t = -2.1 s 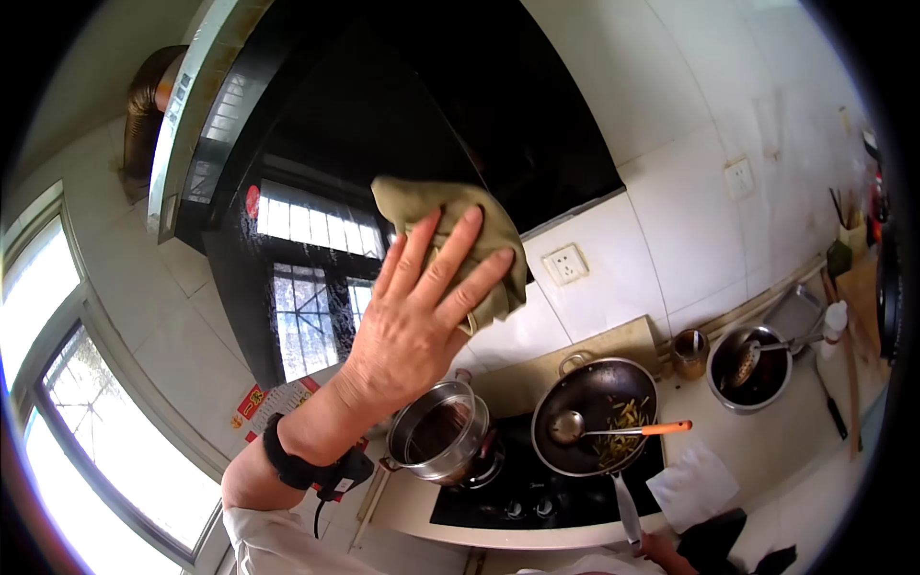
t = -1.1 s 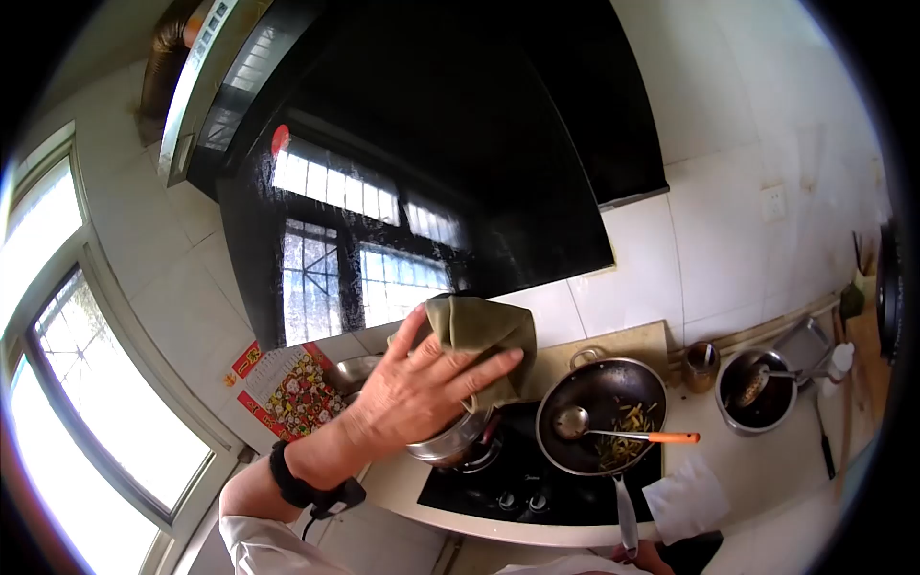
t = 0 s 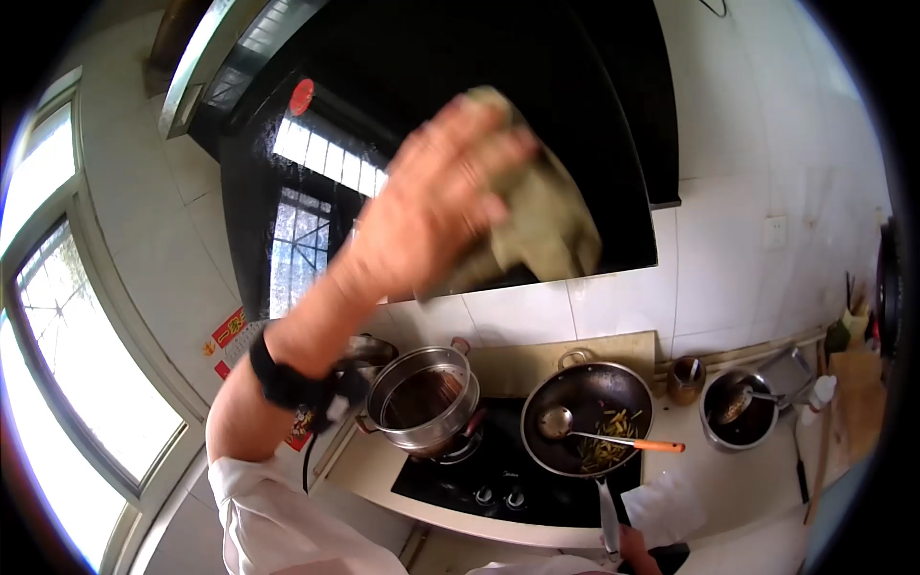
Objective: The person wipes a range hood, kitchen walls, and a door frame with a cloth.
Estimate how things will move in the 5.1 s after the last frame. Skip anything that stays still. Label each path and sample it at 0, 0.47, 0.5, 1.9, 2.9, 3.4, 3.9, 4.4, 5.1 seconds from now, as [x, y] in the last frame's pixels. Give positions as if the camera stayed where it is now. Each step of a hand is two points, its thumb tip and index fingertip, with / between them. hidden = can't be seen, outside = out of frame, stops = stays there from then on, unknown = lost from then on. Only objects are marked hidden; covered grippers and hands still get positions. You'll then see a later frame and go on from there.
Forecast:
olive green cloth: [525, 208] [380, 339] [373, 364] [572, 512] outside hidden hidden hidden hidden
left hand: [492, 197]/[512, 136] [361, 350]/[362, 309] [354, 372]/[355, 335] [476, 500]/[500, 482] outside unknown
right hand: [610, 530]/[611, 533] [584, 547]/[580, 552] [579, 545]/[574, 553] [579, 525]/[585, 505] outside unknown

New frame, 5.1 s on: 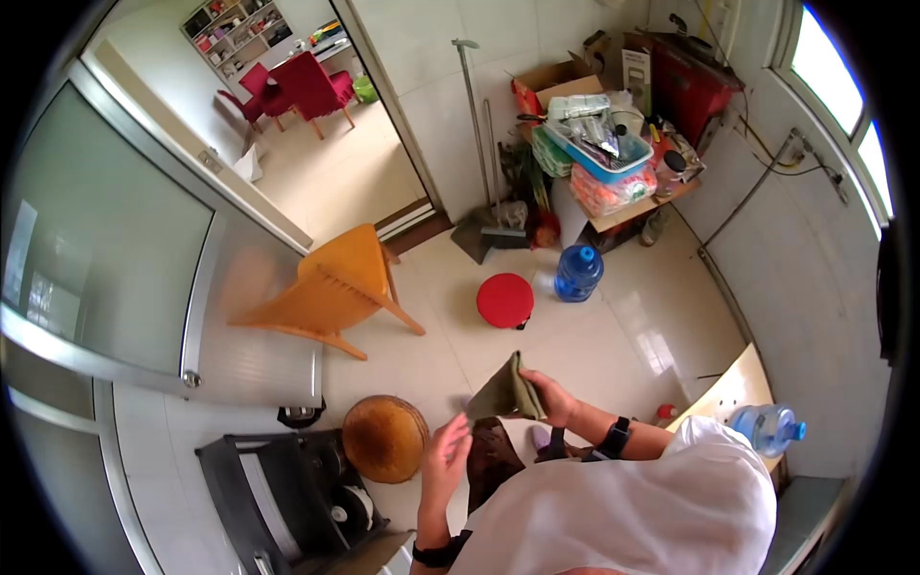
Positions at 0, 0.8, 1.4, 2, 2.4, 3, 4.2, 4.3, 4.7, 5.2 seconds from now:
olive green cloth: [506, 392] [424, 206] [407, 91] [430, 67] [388, 9] [402, 22] [507, 32] [509, 10] [536, 1] outside
left hand: [471, 437]/[463, 416] [349, 223]/[352, 211] [333, 138]/[336, 132] [325, 101]/[329, 100] [330, 80]/[336, 74] [341, 21]/[332, 7] outside stops
right hand: [523, 369]/[506, 380] [438, 193]/[430, 198] [408, 80]/[422, 85] [416, 67]/[431, 62] [370, 22]/[378, 7] [385, 27]/[397, 16] [508, 15]/[516, 24] outside/[514, 5] outside outside

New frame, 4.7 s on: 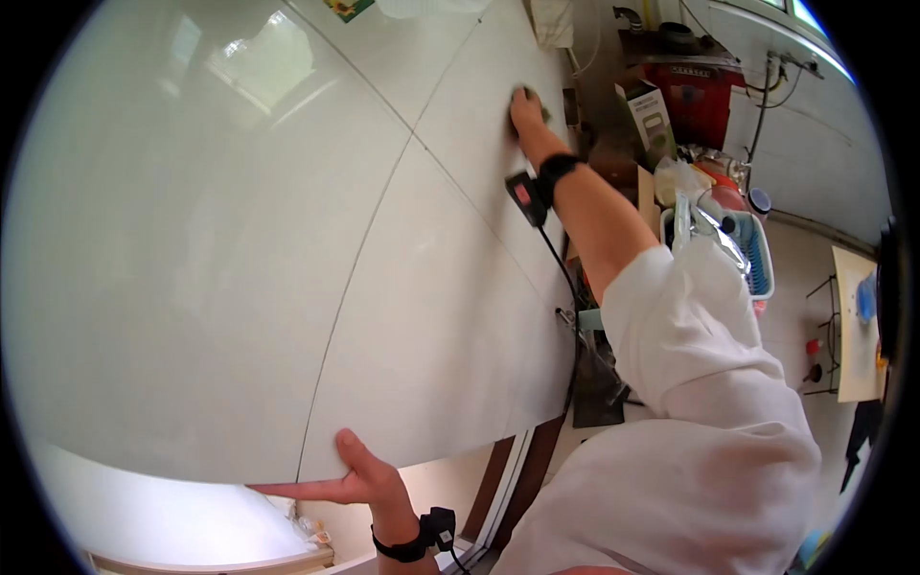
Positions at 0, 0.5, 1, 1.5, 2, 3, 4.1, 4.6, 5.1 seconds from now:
olive green cloth: [529, 109] [225, 201] [271, 224] [311, 243] [314, 342] [330, 454] [433, 448] [168, 442] [49, 446]
right hand: [508, 100]/[517, 96] [230, 278]/[199, 197] unknown

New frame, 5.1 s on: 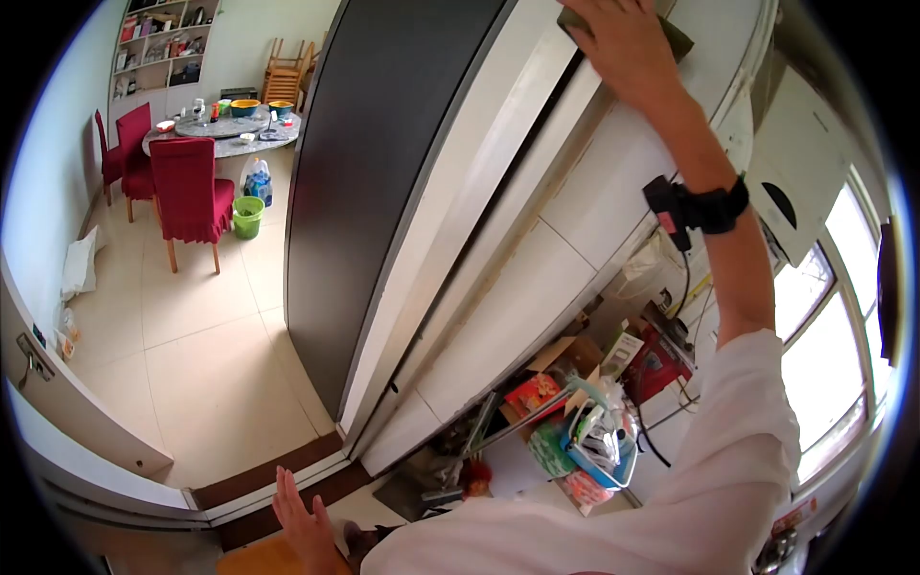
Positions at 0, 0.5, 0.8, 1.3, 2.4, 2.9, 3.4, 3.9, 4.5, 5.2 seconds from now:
olive green cloth: [632, 26] [452, 243] [459, 222] [457, 260] [373, 325] [391, 337] [370, 362] [405, 351] [445, 321] [462, 298]
left hand: [314, 503]/[287, 475] [299, 525]/[273, 504] [314, 556]/[300, 544] outside [134, 501]/[125, 489] [129, 497]/[121, 491] [126, 483]/[118, 485] [197, 487]/[192, 477] [229, 494]/[225, 484] [232, 509]/[228, 498]
right hand: [573, 39]/[561, 9] [461, 282]/[436, 264] [484, 242]/[440, 234] [477, 276]/[447, 279] [387, 348]/[361, 340] [389, 344]/[387, 334] [369, 380]/[359, 369] [389, 371]/[377, 347] [424, 330]/[421, 309] [445, 317]/[434, 289]

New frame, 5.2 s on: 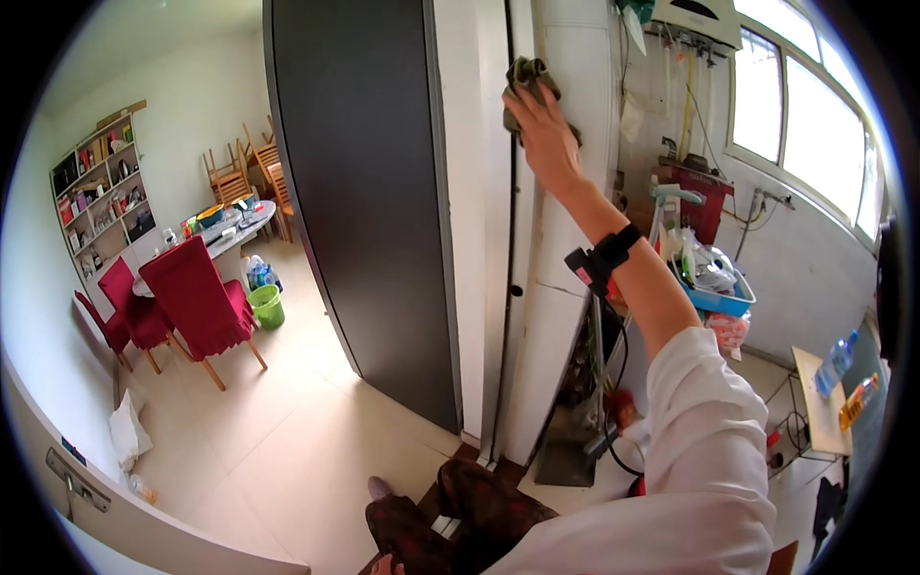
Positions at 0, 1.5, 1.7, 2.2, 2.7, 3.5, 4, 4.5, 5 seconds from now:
olive green cloth: [535, 98] [596, 74] [569, 145] [580, 197] [552, 350] [537, 383] [541, 369] [550, 436] [505, 445]
left hand: [403, 565]/[391, 555] [409, 544]/[398, 530] [417, 535]/[406, 521] [413, 548]/[404, 534] [408, 562]/[397, 548] outside/[389, 568] [398, 565]/[386, 552] outside/[376, 568] [469, 447]/[467, 436]
right hand: [531, 134]/[508, 103] [566, 81]/[554, 48] [566, 183]/[545, 154] [581, 221]/[564, 193] [556, 369]/[536, 354] [555, 389]/[540, 382] [560, 380]/[541, 373] [547, 438]/[536, 436] [524, 427]/[504, 433]

